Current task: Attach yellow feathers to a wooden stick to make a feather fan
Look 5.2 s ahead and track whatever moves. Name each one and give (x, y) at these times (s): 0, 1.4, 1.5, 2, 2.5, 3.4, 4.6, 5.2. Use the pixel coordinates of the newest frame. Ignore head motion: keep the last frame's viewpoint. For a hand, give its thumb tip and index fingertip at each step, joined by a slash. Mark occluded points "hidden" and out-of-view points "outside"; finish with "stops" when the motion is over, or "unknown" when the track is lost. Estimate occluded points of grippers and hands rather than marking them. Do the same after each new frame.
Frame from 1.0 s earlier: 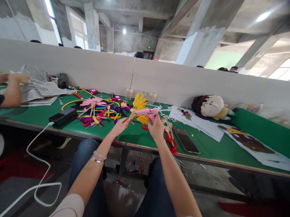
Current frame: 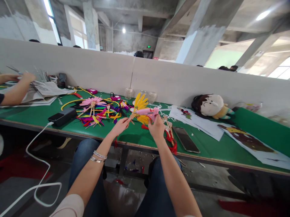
yellow feather fan with wooden handle: (136, 111) (136, 110) (136, 110) (136, 110) (137, 109) (127, 106) (124, 107) (143, 106)
pink hot glue gun: (149, 113) (149, 113) (149, 113) (148, 113) (149, 113) (160, 110) hidden (157, 123)
left hand: (132, 118)/(133, 123) (131, 118)/(132, 123) (131, 118)/(132, 122) (131, 118)/(133, 122) (132, 118)/(133, 121) (125, 114)/(127, 116) (129, 119)/(131, 118) (140, 122)/(143, 121)
right hand: (150, 119)/(153, 117) (151, 119)/(153, 117) (151, 119)/(153, 117) (150, 120)/(151, 117) (150, 120)/(152, 117) (152, 115)/(158, 115) (155, 117)/(158, 111) (134, 126)/(134, 129)

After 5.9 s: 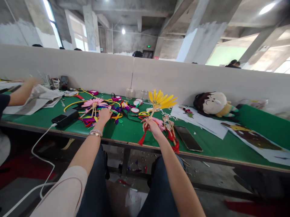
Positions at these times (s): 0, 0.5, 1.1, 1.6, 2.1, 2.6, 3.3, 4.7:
yellow feather fan with wooden handle: (157, 105) (149, 105) (142, 103) (143, 103) (136, 103) (133, 105) stops
single yellow feather: hidden (121, 106) (134, 122) (134, 117) (119, 106) (119, 105) (118, 105) (117, 104)
left hand: (112, 113)/(111, 113) (117, 103)/(118, 104) (135, 121)/(131, 124) (138, 117)/(135, 119) (128, 106)/(128, 111) stops
right hand: (144, 119)/(143, 122) (142, 119)/(144, 125) (139, 121)/(141, 124) (138, 122)/(143, 124) (139, 121)/(142, 130) (137, 122)/(141, 131) stops

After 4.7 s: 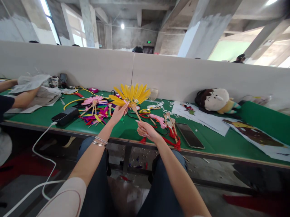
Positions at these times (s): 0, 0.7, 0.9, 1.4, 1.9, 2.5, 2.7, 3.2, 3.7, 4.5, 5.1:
yellow feather fan with wooden handle: (133, 102) (132, 102) (132, 103) (132, 104) (137, 106) (107, 93) (102, 93) (120, 99) (118, 97) (119, 98) (124, 99)
left hand: (128, 103)/(130, 107) (124, 101)/(127, 98) (120, 99)/(123, 95) (120, 99)/(123, 97) (139, 120)/(141, 122) (117, 100)/(118, 103) (112, 100)/(114, 101) (123, 102)/(123, 107) (123, 104)/(123, 108) (128, 108)/(126, 111) (131, 112)/(128, 112)
right hand: (138, 121)/(144, 130) (138, 122)/(143, 130) (138, 121)/(144, 130) (137, 122)/(143, 130) (134, 125)/(136, 132) (131, 127)/(135, 138) (135, 122)/(133, 131) (152, 115)/(149, 117) (164, 113)/(161, 114) unknown

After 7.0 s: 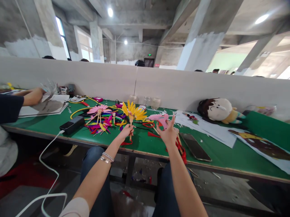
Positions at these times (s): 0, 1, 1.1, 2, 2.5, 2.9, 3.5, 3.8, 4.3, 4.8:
yellow feather fan with wooden handle: (132, 115) (141, 115) stops
pink hot glue gun: (160, 119) (158, 119) (157, 120) (155, 120) (155, 120) (154, 120) (155, 120) (154, 120) stops
left hand: (136, 125)/(134, 127) (139, 128)/(139, 128) stops
right hand: (158, 125)/(173, 115) (156, 125)/(167, 116) (156, 125)/(166, 116) (156, 126)/(163, 116) (156, 126)/(162, 117) (155, 127)/(161, 117) (156, 126)/(163, 117) (155, 126)/(161, 118) (154, 127)/(160, 118) (154, 127)/(159, 119)

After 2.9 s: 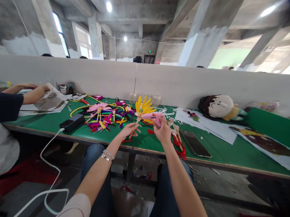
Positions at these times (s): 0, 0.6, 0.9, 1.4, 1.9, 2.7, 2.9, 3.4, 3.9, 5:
yellow feather fan with wooden handle: (141, 113) (140, 112) (142, 113) (140, 113) (141, 112) (134, 113) (121, 111) (133, 110) (142, 112) (139, 116)
pink hot glue gun: (154, 118) (154, 117) (154, 117) (153, 118) (152, 118) (161, 116) (169, 118) (171, 126) (169, 126) (169, 126)
left hand: (139, 125)/(140, 125) (138, 124)/(138, 124) (138, 125)/(139, 125) (138, 124)/(139, 124) (138, 124)/(139, 125) (135, 122)/(134, 126) (128, 117)/(128, 121) (132, 120)/(135, 123) (140, 125)/(142, 127) (119, 118)/(115, 113)
right hand: (155, 124)/(161, 114) (155, 123)/(163, 114) (154, 123)/(161, 115) (154, 124)/(159, 115) (154, 124)/(159, 116) (157, 121)/(169, 113) (163, 120)/(174, 116) (157, 126)/(157, 122) (132, 136)/(132, 133) (134, 138)/(132, 136)

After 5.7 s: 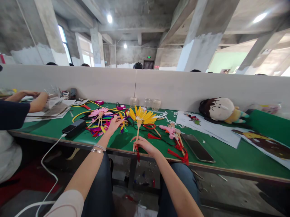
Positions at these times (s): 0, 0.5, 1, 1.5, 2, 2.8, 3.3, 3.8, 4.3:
yellow feather fan with wooden handle: (140, 120) (142, 120) (135, 119) (135, 118) (133, 118) stops
left hand: (124, 120)/(123, 117) (125, 121)/(127, 118) (125, 119)/(122, 119) (122, 121)/(119, 120) (122, 121)/(119, 121) (122, 119)/(117, 121) (123, 118)/(117, 119) (126, 118)/(115, 115) (122, 115)/(113, 113)

